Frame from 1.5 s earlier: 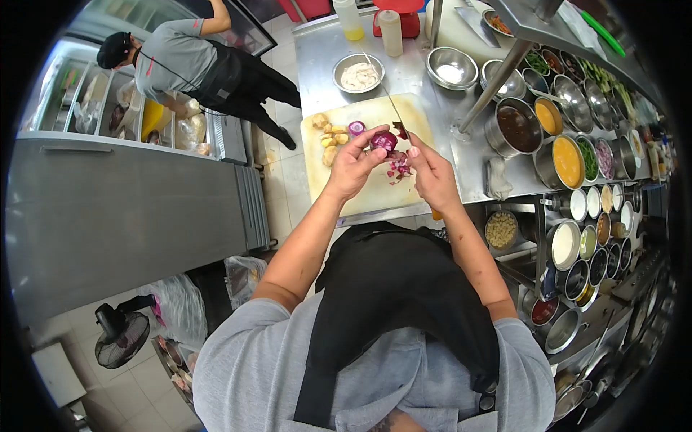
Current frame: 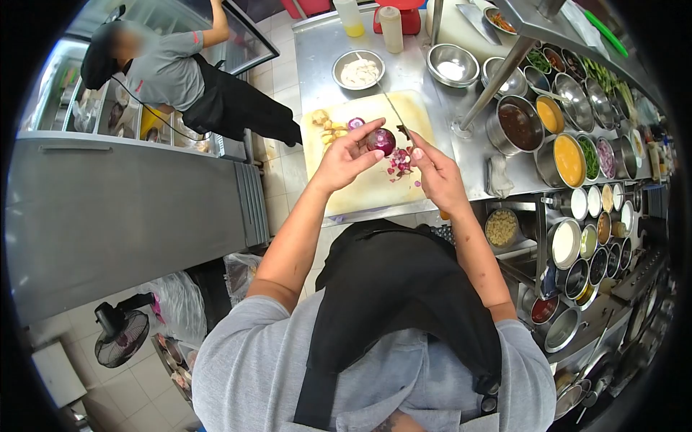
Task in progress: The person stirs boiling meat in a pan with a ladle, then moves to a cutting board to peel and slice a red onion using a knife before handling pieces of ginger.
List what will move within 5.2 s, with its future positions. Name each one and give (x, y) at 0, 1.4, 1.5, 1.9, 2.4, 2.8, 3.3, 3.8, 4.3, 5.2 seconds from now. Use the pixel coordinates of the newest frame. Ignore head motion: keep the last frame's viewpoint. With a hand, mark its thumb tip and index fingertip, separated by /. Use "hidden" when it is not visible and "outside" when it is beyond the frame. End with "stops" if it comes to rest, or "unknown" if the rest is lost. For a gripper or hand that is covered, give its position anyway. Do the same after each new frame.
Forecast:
chef's knife with orange handle: (411, 138) (377, 129) (377, 130) (375, 135) (407, 143) (392, 143) (400, 148) (404, 152) (405, 156) (387, 150)
left hand: (383, 154)/(384, 122) (380, 150)/(384, 122) (380, 151)/(383, 124) (380, 150)/(380, 123) (378, 154)/(383, 128) (383, 154)/(382, 125) (384, 164)/(383, 130) (374, 152)/(375, 130) (384, 159)/(379, 136) (387, 161)/(384, 143)
right hand: (413, 154)/(408, 135) (395, 164)/(396, 136) (397, 162)/(397, 136) (396, 168)/(399, 136) (410, 156)/(405, 135) (404, 164)/(403, 139) (403, 159)/(400, 138) (409, 163)/(402, 151) (408, 164)/(403, 164) (396, 167)/(397, 146)

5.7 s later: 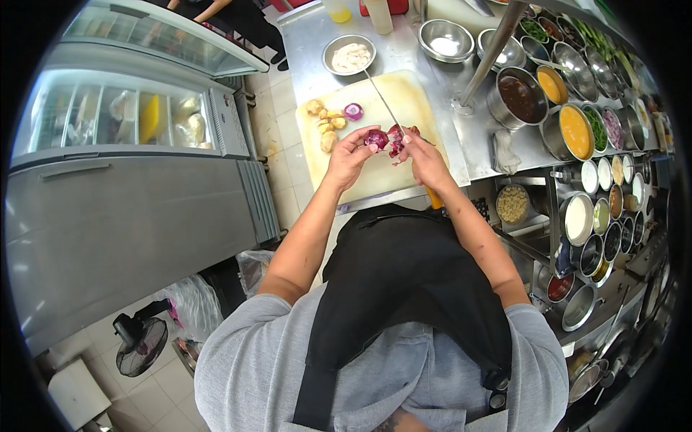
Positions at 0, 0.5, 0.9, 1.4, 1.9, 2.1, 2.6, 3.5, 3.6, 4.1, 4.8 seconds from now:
chef's knife with orange handle: (402, 132) (393, 132) (404, 130) (399, 132) (405, 125) (405, 124) (391, 127) (379, 138) (379, 137) (396, 130) (409, 128)
left hand: (376, 147)/(378, 128) (380, 143)/(380, 125) (379, 141)/(386, 124) (369, 137)/(378, 120) (369, 134)/(375, 115) (363, 132)/(376, 118) (361, 126)/(373, 116) (365, 130)/(374, 122) (365, 130)/(372, 122) (363, 129)/(374, 124) (363, 137)/(373, 124)
right hand: (405, 140)/(399, 133) (397, 148)/(397, 131) (409, 138)/(403, 127) (409, 140)/(400, 127) (408, 131)/(399, 121) (409, 129)/(399, 118) (400, 144)/(398, 125) (394, 158)/(396, 123) (394, 157)/(394, 124) (403, 142)/(396, 127) (414, 134)/(405, 124)

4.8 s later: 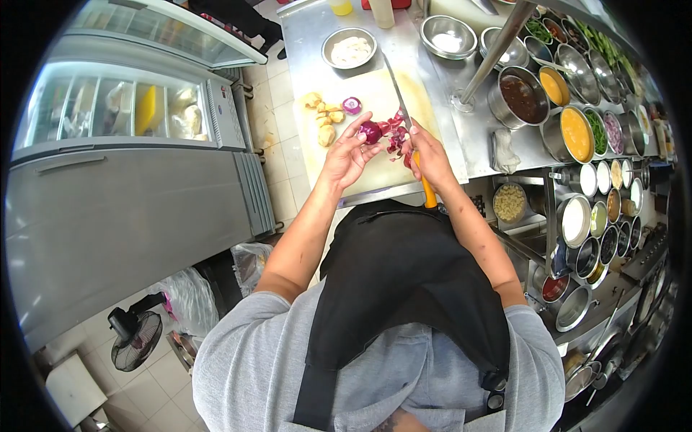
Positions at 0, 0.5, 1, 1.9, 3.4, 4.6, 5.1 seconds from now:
chef's knife with orange handle: (409, 124) (411, 122) (415, 141) (431, 140) (413, 176) (234, 288) (289, 257)
dark red onion: (369, 133) (367, 138) (349, 122) (368, 98) stops
pile of red onion peels: (399, 139) (399, 139) (399, 139) (388, 134) (412, 140) (258, 272) (261, 266)
left hand: (362, 132)/(371, 119) (363, 140)/(370, 117) (353, 129)/(348, 103) (391, 141)/(389, 118) (417, 140)/(411, 126) (227, 282)/(225, 278) (251, 252)/(247, 247)
right hand: (414, 131)/(404, 120) (417, 130)/(407, 121) (423, 137)/(409, 150) (425, 154)/(426, 146) (406, 180)/(407, 187) (234, 290)/(241, 291) (293, 267)/(298, 271)

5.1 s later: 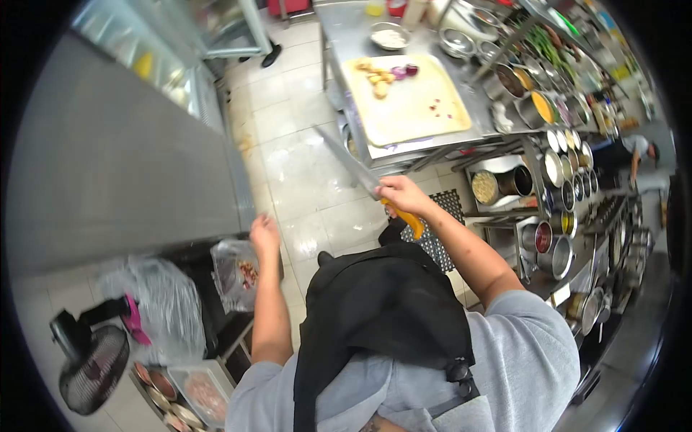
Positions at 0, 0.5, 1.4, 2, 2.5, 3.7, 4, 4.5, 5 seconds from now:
chef's knife with orange handle: (370, 181) (479, 148) (444, 145) (296, 237) (385, 152) (510, 177) (509, 173) (495, 161) (453, 107)
empty steel bowl: (489, 52) (489, 52) (489, 52) (489, 52) (489, 52) (491, 54) (476, 44) (443, 59) (442, 60)
left hand: (271, 220)/(264, 215) (444, 107)/(445, 97) (435, 125)/(413, 103) (260, 259)/(240, 251) (270, 257)/(263, 256) (488, 58)/(490, 57) (485, 46)/(484, 43) (447, 77)/(448, 67) (399, 80)/(387, 66)
right hand: (377, 192)/(380, 199) (486, 154)/(481, 153) (453, 146)/(446, 147) (300, 228)/(304, 231) (397, 155)/(392, 158) (518, 187)/(512, 187) (515, 184)/(509, 183) (500, 168)/(497, 167) (468, 119)/(462, 105)

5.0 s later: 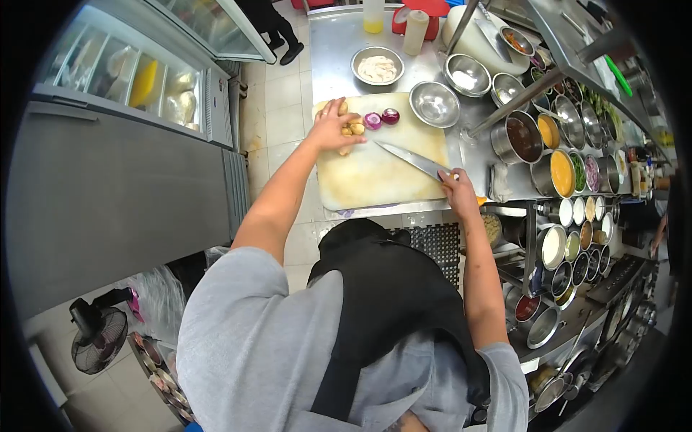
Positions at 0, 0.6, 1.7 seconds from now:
bunch of ginger pieces: (349, 127) (345, 138) (408, 243)
left hand: (362, 138)/(356, 115) (348, 154)/(344, 128) (350, 138)/(349, 134)
right hand: (445, 189)/(442, 172) (356, 145)/(348, 119) (414, 250)/(414, 230)

